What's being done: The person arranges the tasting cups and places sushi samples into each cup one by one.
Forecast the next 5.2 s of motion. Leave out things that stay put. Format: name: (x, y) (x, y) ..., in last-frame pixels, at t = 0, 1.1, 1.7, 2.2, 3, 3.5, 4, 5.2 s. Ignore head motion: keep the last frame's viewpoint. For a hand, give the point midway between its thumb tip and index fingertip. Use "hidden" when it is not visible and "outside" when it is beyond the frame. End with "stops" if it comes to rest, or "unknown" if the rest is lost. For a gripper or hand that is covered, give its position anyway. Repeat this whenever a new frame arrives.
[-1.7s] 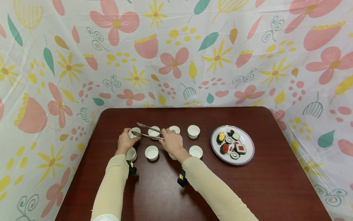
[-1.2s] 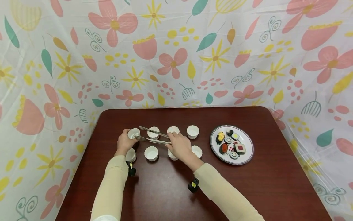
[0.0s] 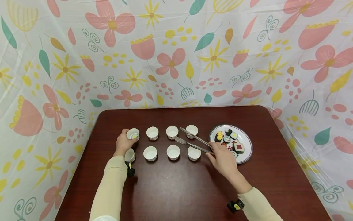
metal tongs: (196, 142) (240, 142) (248, 142) stops
left hand: (138, 134) (138, 134) (138, 134) (138, 134) (138, 134) (137, 131) (143, 122) (159, 131)
right hand: (214, 149) (257, 152) (266, 152) stops

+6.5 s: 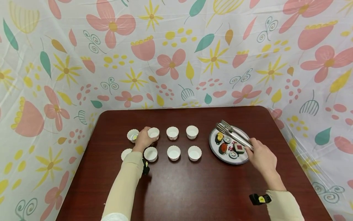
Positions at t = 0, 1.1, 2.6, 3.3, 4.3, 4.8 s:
metal tongs: (237, 136) (208, 127) (170, 131) (166, 134) (173, 133) (183, 135)
sushi roll with pale yellow center: (222, 126) (192, 120) (157, 128) (153, 132) stops
right hand: (254, 145) (223, 134) (187, 135) (183, 138) (189, 138) (200, 140)

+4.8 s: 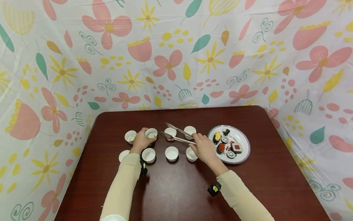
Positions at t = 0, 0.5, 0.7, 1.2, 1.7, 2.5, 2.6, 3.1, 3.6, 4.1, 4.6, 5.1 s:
metal tongs: (180, 135) (192, 139) (199, 139) (216, 140) (232, 139) (241, 138) stops
right hand: (197, 140) (209, 145) (216, 145) (232, 148) (249, 148) (256, 147) (256, 147) (257, 148) stops

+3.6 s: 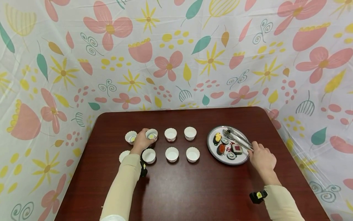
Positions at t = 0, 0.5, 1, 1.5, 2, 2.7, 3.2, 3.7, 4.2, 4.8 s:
metal tongs: (240, 139) (241, 139) (242, 139) (242, 139) (243, 139) (242, 139) (241, 137) (237, 134) (223, 130) (203, 132)
small dark seaweed sushi roll: (228, 132) (229, 131) (230, 131) (229, 131) (230, 130) (229, 130) (228, 127) (223, 124) (209, 121) (190, 125)
left hand: (158, 135) (157, 134) (158, 129) (168, 126) (178, 128) (178, 132) stops
right hand: (257, 149) (258, 149) (259, 149) (260, 149) (260, 149) (260, 149) (259, 146) (254, 142) (240, 139) (221, 140)

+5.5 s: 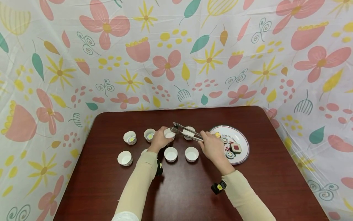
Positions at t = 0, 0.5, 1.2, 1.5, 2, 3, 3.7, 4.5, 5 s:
metal tongs: (189, 133) (183, 134) (182, 135) (183, 135) (187, 134) (206, 135) (230, 138) (241, 145) (239, 146)
small dark seaweed sushi roll: (175, 128) (170, 130) (169, 133) stops
right hand: (206, 139) (201, 140) (200, 140) (201, 140) (204, 140) (224, 142) (247, 147) (258, 154) (257, 156)

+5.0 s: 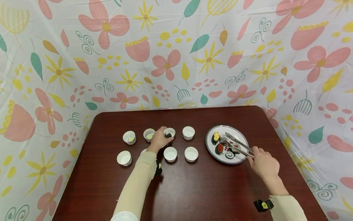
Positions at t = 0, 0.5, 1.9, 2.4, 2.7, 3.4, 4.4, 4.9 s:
metal tongs: (238, 145) (238, 146) (242, 144) (243, 143) (243, 143) (241, 144) (233, 142) (227, 140)
small white-topped sushi roll: (223, 139) (224, 139) (226, 135) (227, 134) (227, 134) (225, 134) (217, 132) (211, 130)
right hand: (257, 156) (256, 155) (260, 154) (260, 153) (260, 153) (258, 154) (250, 152) (243, 149)

